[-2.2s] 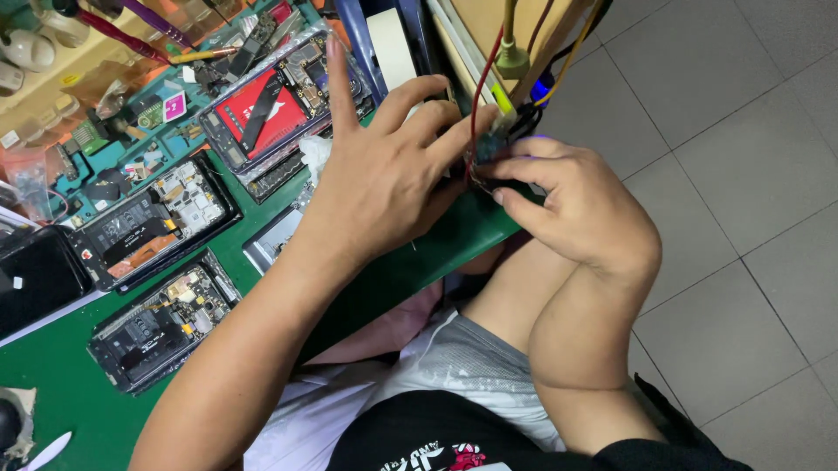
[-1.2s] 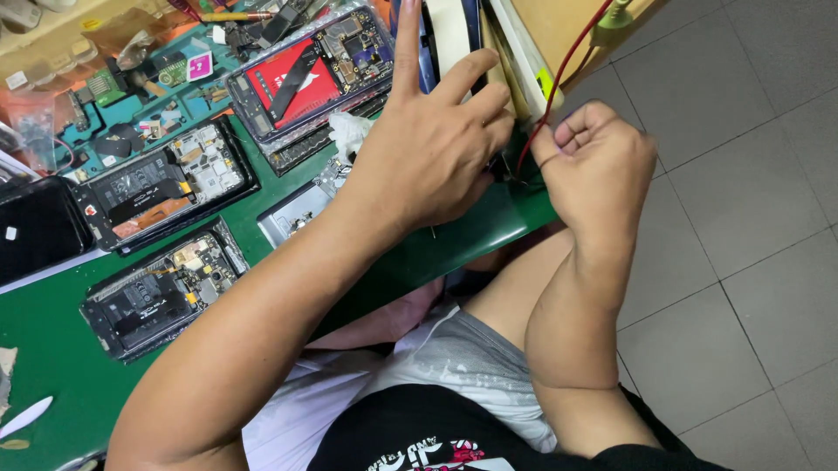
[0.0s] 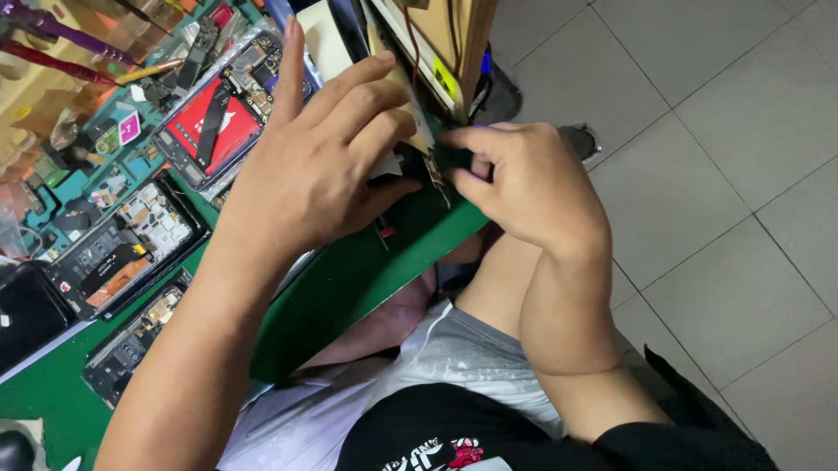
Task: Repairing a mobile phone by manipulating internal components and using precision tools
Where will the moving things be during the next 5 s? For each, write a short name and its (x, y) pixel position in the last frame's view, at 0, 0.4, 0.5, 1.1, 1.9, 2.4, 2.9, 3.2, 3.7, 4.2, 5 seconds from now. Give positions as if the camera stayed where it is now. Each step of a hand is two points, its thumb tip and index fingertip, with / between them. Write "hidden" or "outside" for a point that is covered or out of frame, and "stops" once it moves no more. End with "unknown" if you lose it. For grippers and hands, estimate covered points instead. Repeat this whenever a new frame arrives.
sheet of round green stickers: (406, 105) (406, 113) (404, 112) (378, 92) (255, 272) (265, 342) (246, 331) (250, 328) (230, 325) (223, 332) (226, 333)
left hand: (416, 171)/(405, 126) (386, 159)/(406, 143) (393, 142)/(407, 122) (341, 83)/(353, 70) (245, 319)/(222, 278) (232, 369)/(234, 356) (234, 365)/(228, 348) (245, 367)/(244, 315) (252, 371)/(248, 341) (250, 375)/(244, 350) (260, 371)/(251, 364)
right hand: (459, 170)/(440, 139) (449, 175)/(430, 118) (442, 168)/(429, 123) (454, 147)/(440, 133) (463, 140)/(458, 131) (285, 324)/(262, 262) (273, 328)/(276, 307) (279, 316)/(277, 301) (227, 369)/(235, 342) (244, 377)/(238, 354) (259, 365)/(249, 356)

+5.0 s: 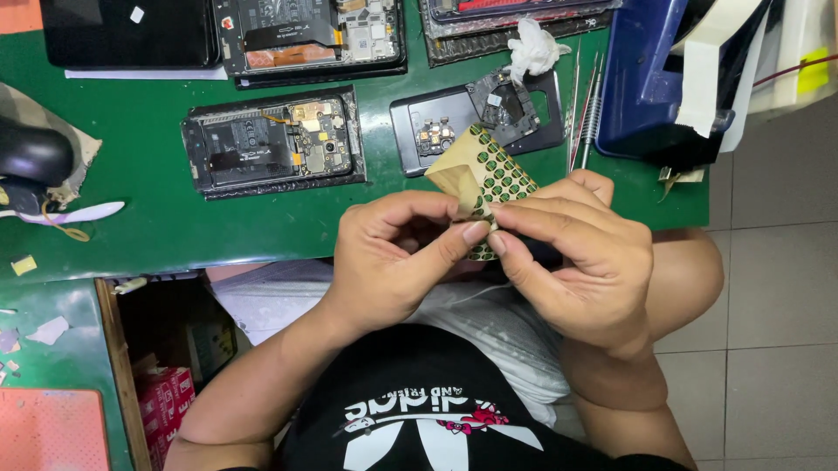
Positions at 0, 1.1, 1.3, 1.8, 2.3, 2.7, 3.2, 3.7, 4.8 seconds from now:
sheet of round green stickers: (482, 181) (487, 190) (488, 187) (506, 184) (516, 182) (544, 149) (666, 104) (755, 70) (755, 70)
small green sticker: hidden hidden hidden hidden (506, 222) (562, 275) (550, 246) (540, 222) (364, 259)
left hand: (478, 237)/(468, 224) (484, 232)/(473, 225) (483, 232)/(475, 222) (484, 236)/(479, 227) (485, 238)/(479, 229) (495, 147)/(507, 119) unknown
right hand: (488, 230)/(494, 216) (506, 224)/(504, 223) (511, 222)/(505, 220) (507, 225)/(509, 226) (518, 218)/(521, 221) (574, 261)/(578, 272) (635, 326)/(631, 322) (552, 209)/(552, 216) (380, 257)/(390, 262)

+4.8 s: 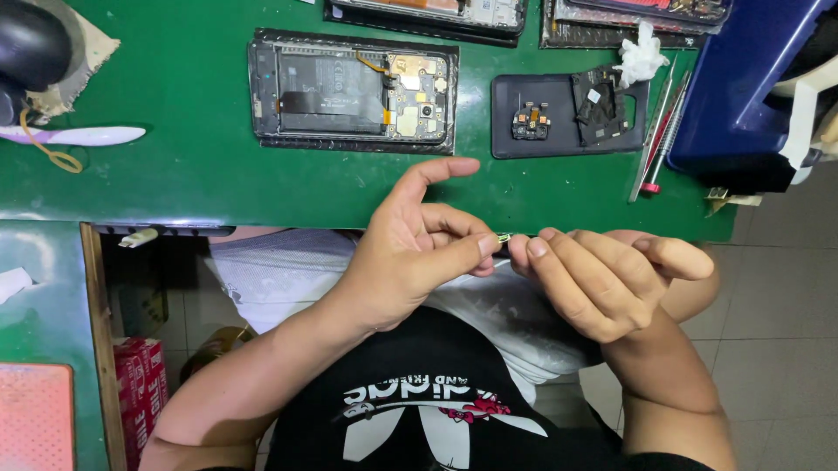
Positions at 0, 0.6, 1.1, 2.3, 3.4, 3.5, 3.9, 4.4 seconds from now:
small green sticker: (504, 238) (478, 186) (454, 196) (446, 177) (442, 140) (448, 145) (421, 134) (478, 224)
red and silver tweezers: (653, 131) (653, 131) (658, 136) (559, 164) (559, 201) (559, 211) (615, 231) (588, 204)
left hand: (492, 245)/(475, 172) (465, 195)/(436, 126) (445, 207)/(410, 139) (435, 187)/(400, 115) (440, 201)/(387, 100) (451, 210)/(394, 95) (423, 198)/(356, 77) (456, 242)/(425, 130)
right hand: (523, 238)/(534, 244) (643, 167)/(658, 153) (651, 174)/(663, 186) (558, 168)/(561, 153) (542, 207)/(557, 193) (539, 217)/(556, 202) (597, 237)/(614, 221) (593, 209)/(593, 193)

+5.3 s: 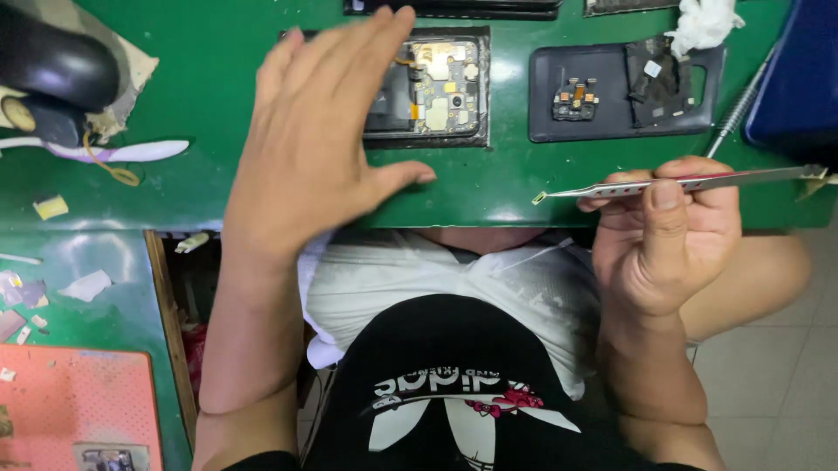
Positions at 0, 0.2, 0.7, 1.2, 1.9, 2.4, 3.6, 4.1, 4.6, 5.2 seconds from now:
small green sticker: (538, 198) (540, 191) (497, 171) (473, 161) (475, 160) (474, 158) hidden hidden hidden hidden
red and silver tweezers: (681, 183) (670, 178) (626, 135) (577, 123) (584, 122) (589, 117) (604, 115) (628, 115) (654, 150) (719, 173)
opened phone with black battery: (393, 88) (388, 89) (407, 134) (444, 154) (416, 130) (420, 126) (416, 128) (423, 130) (426, 124) (409, 148)
black bubble-wrap pouch with label: (398, 89) (394, 90) (415, 138) (421, 143) stops
left hand: (440, 182)/(406, 24) (414, 165)/(399, 19) (432, 209)/(445, 108) (431, 145)/(439, 117) (433, 208)/(455, 151) (444, 210)/(438, 156) (467, 213)/(456, 157) (468, 222)/(490, 143) (464, 224)/(468, 140) (384, 205)/(437, 88)
right hand: (662, 183)/(668, 173) (653, 176)/(660, 166) (601, 138)/(612, 130) (563, 120)/(577, 113) (561, 123)/(572, 116) (560, 120)/(571, 116) (570, 121)/(581, 115) (594, 120)/(598, 111) (627, 149)/(636, 136) (697, 208)/(725, 161)

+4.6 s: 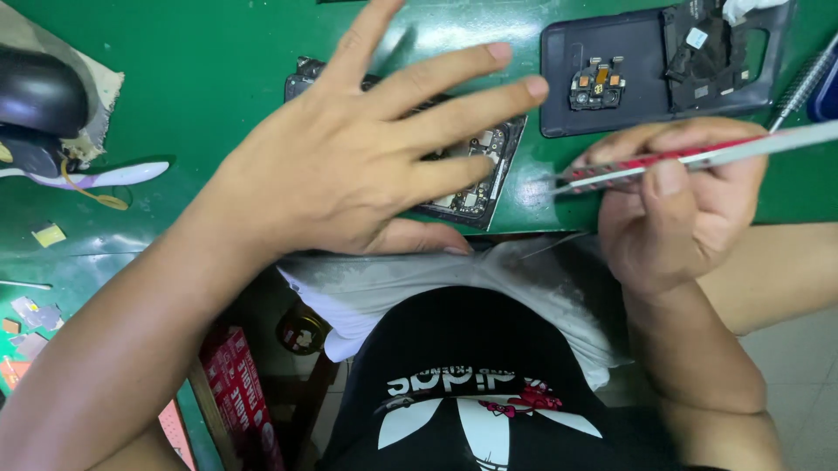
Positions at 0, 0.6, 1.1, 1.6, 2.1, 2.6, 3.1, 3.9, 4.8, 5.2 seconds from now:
red and silver tweezers: (694, 160) (777, 169) (817, 103) (775, 144) stops
opened phone with black battery: (412, 141) (396, 169) (455, 202) (492, 333) (488, 338) (482, 354) (460, 356) (469, 374) (416, 325) (417, 326)
left hand: (463, 252)/(463, 157) (376, 228)/(422, 99) (483, 299)/(416, 117) (513, 402)/(494, 262) (470, 405)/(477, 267) (459, 404)/(473, 292) (451, 411)/(457, 280) (433, 397)/(470, 262) (386, 341)/(393, 222) (395, 333)/(404, 236)
right hand: (659, 162)/(671, 142) (747, 218)/(787, 161) (816, 135)/outside (590, 401)/(591, 298) (493, 467)/(493, 302) outside/(483, 326) outside/(464, 320) outside/(543, 313) (668, 143)/(671, 133) (599, 131)/(606, 85)

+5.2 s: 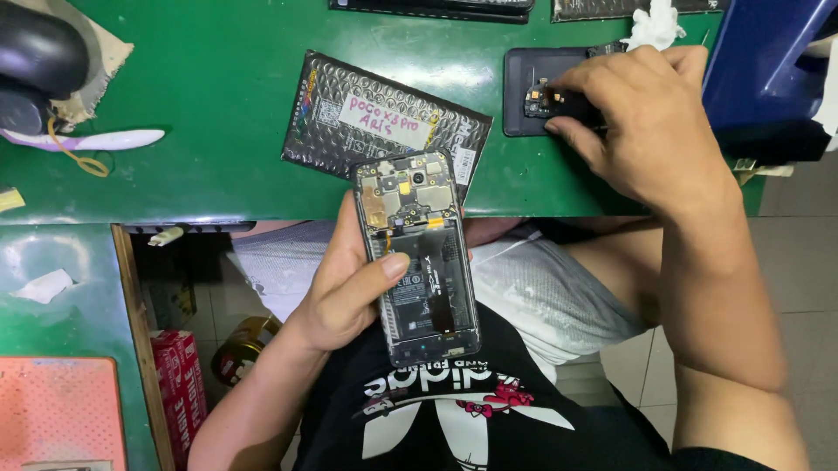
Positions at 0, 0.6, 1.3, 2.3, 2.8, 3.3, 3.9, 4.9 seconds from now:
opened phone with black battery: (416, 256) (431, 302) (447, 299) (451, 301) (455, 298) (441, 293) (438, 298) (442, 307)
camera module with orange connectors: (543, 101) (581, 97) (511, 284) (458, 269) (458, 277) (428, 250) (432, 263) (436, 270)
left hand: (399, 257)/(403, 184) (409, 296)/(422, 221) (420, 274)/(455, 242) (444, 279)/(456, 252) (447, 276)/(455, 252) (422, 246)/(417, 247) (425, 265)/(441, 237) (429, 270)/(449, 241)
right hand: (552, 120)/(558, 81) (603, 100)/(598, 87) (534, 281)/(529, 268) (473, 261)/(483, 234) (470, 271)/(469, 229) (478, 332)/(481, 255) (450, 353)/(454, 278) (475, 369)/(463, 301)

